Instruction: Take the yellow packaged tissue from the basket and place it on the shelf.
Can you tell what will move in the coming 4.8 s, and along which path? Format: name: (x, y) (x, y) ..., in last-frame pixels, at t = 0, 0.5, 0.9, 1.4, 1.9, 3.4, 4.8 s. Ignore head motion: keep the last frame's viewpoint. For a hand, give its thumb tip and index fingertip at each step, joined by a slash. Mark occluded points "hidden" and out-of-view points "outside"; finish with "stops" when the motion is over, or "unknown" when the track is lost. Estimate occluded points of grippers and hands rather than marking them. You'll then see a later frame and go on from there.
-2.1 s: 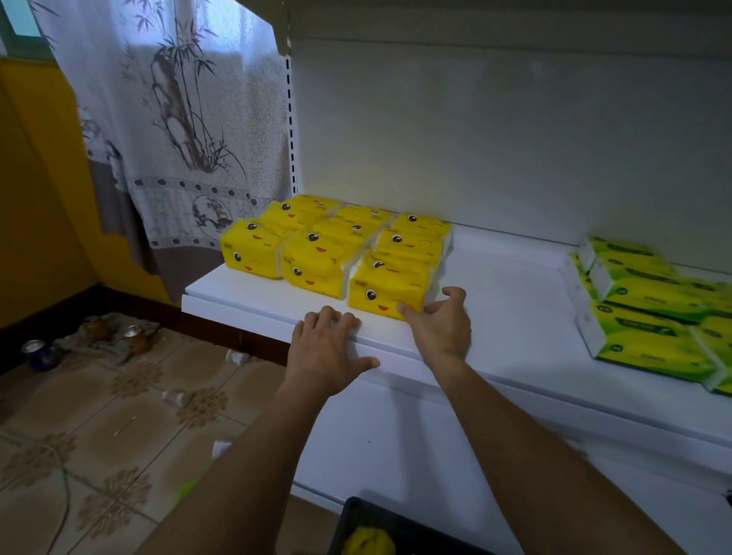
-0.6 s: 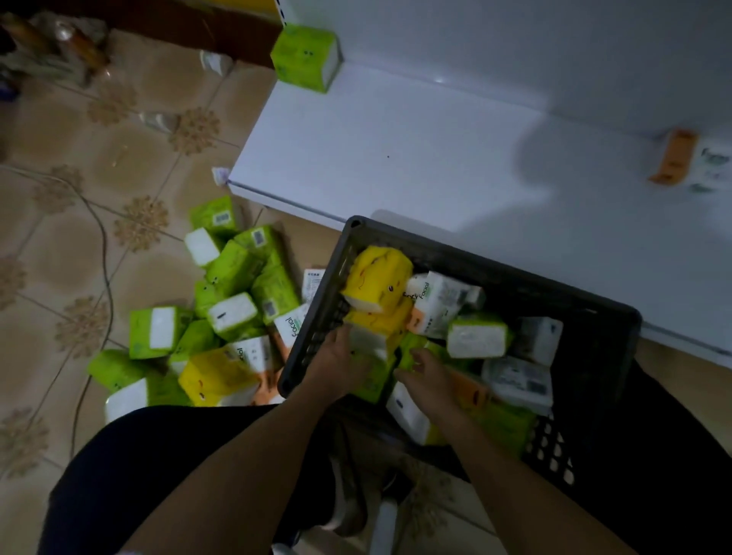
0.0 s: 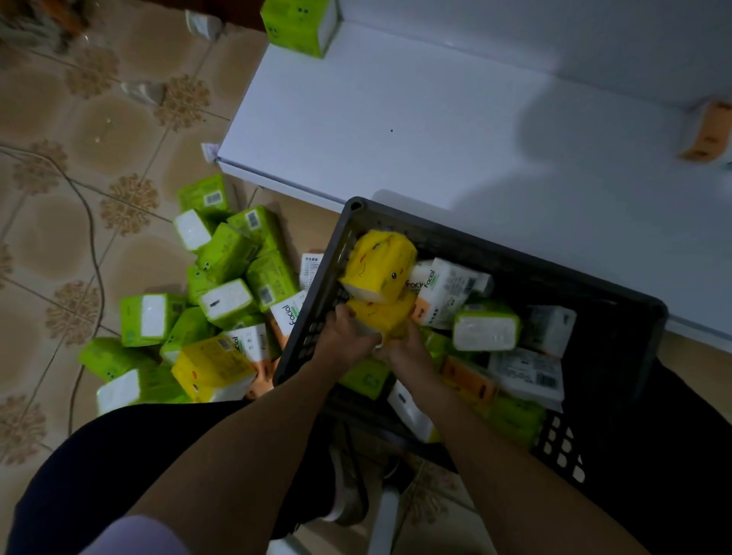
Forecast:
yellow tissue pack with cartoon face: (381, 317) (382, 345) (414, 370) hidden hidden hidden hidden
left hand: (378, 335)/(353, 310) (396, 396)/(351, 340) (416, 509)/(352, 377) unknown
right hand: (370, 348)/(396, 312) (396, 402)/(397, 356) (385, 438)/(405, 390) unknown

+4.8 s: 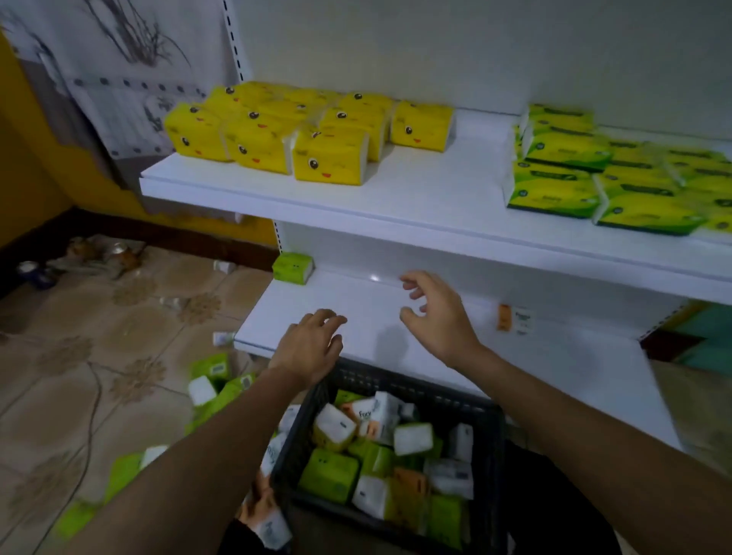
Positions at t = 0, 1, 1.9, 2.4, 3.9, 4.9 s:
yellow tissue pack with cartoon face: (377, 497) (384, 498) (367, 386) (359, 250) (415, 138) (409, 141)
left hand: (339, 329)/(345, 312) (370, 496)/(361, 479) (339, 372)/(344, 368) (339, 263)/(331, 218) (372, 223)/(349, 148) (342, 325)/(348, 296)
right hand: (402, 308)/(398, 278) (416, 499)/(417, 482) (370, 404)/(381, 374) (376, 275)/(393, 231) (435, 162)/(438, 137) (407, 233)/(397, 209)

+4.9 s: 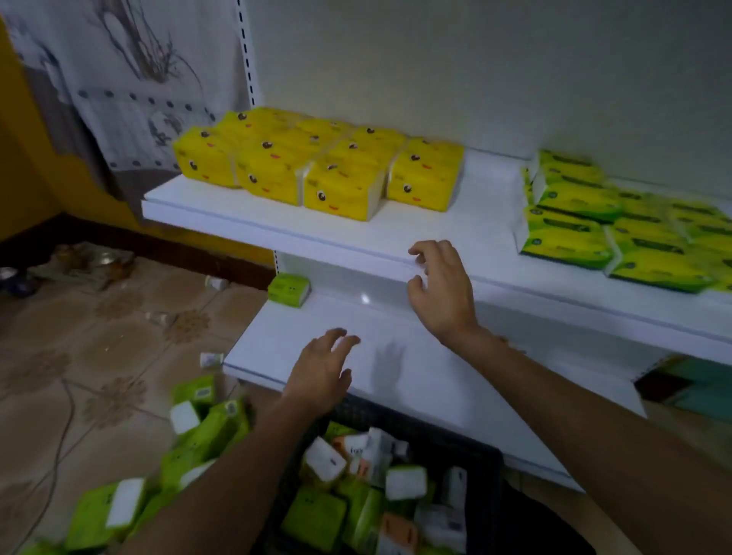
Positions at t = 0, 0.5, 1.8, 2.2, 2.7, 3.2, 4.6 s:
yellow tissue pack with cartoon face: (324, 460) (324, 460) (329, 474) (360, 469) (361, 421) (416, 296) (413, 207)
left hand: (346, 368)/(353, 336) (325, 495)/(321, 476) (323, 495)/(336, 473) (349, 481)/(349, 448) (338, 422)/(330, 392) (430, 367)/(402, 269) (391, 258)/(386, 246)
right hand: (421, 278)/(412, 253) (390, 476)/(389, 450) (406, 542)/(400, 523) (388, 514)/(395, 479) (352, 479)/(391, 402) (404, 352)/(458, 270) (424, 229)/(441, 228)

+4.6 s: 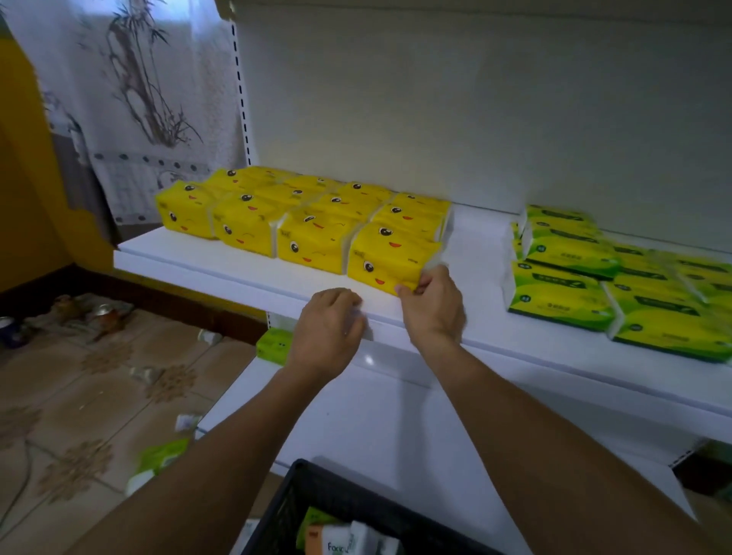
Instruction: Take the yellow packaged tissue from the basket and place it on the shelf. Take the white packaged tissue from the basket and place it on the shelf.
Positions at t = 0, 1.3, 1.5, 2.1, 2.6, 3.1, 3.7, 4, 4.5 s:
white and orange Facial tissue pack: (364, 540) (362, 550) outside (335, 540) (372, 486) (432, 451) (522, 462) (519, 451) (521, 454)
left hand: (361, 312)/(357, 299) outside outside outside (392, 534)/(371, 488) (438, 485)/(425, 460) (484, 487)/(478, 466) (487, 492)/(481, 469) (481, 508)/(477, 490)
right hand: (400, 282)/(419, 281) outside/(387, 517) outside/(365, 529) (347, 551)/(349, 538) (404, 515)/(415, 507) (453, 488)/(455, 454) (541, 487)/(547, 472) (537, 480)/(551, 466) (527, 477)/(537, 459)

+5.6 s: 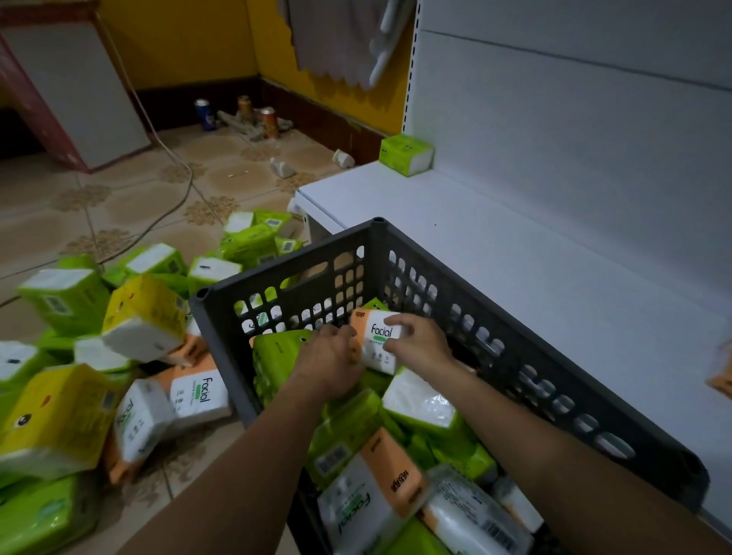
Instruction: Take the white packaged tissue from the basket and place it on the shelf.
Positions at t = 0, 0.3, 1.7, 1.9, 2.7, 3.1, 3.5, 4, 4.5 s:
white and orange Facial tissue pack: (377, 339) (429, 299) outside outside outside stops
white and orange Facial tissue pack: (452, 372) (452, 372) (452, 372) (452, 372) (452, 372) (452, 372) (444, 363) (429, 373) (438, 348)
left hand: (359, 359)/(351, 324) (437, 303)/(409, 240) (704, 434)/(692, 403) (699, 434)/(684, 404) (556, 340)/(570, 329) (406, 348)/(401, 335) (436, 363)/(426, 347) (423, 384)/(421, 365) (422, 352)/(405, 308)
right hand: (387, 344)/(383, 318) (440, 309)/(438, 270) outside outside outside (540, 306)/(537, 272) (451, 365)/(456, 354) (436, 392)/(455, 387) (461, 336)/(470, 329)

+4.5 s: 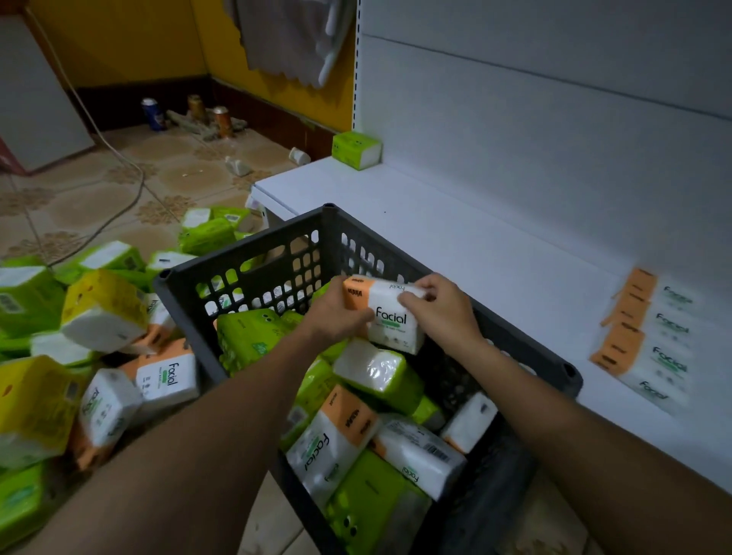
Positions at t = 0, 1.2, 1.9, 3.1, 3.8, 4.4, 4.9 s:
white and orange Facial tissue pack: (385, 311) outside outside outside stops
white and orange Facial tissue pack: (469, 421) (469, 421) (469, 421) (469, 421) (469, 421) (457, 431) (460, 349)
left hand: (370, 314)/(355, 280) outside/(710, 289) (670, 430)/(639, 407) (670, 375)/(685, 357) (399, 351)/(389, 338) (389, 345)/(378, 337) (423, 359)/(399, 291)
right hand: (400, 295)/(408, 290) outside outside outside (469, 418)/(438, 385) (456, 424)/(451, 408) (467, 299)/(449, 279)

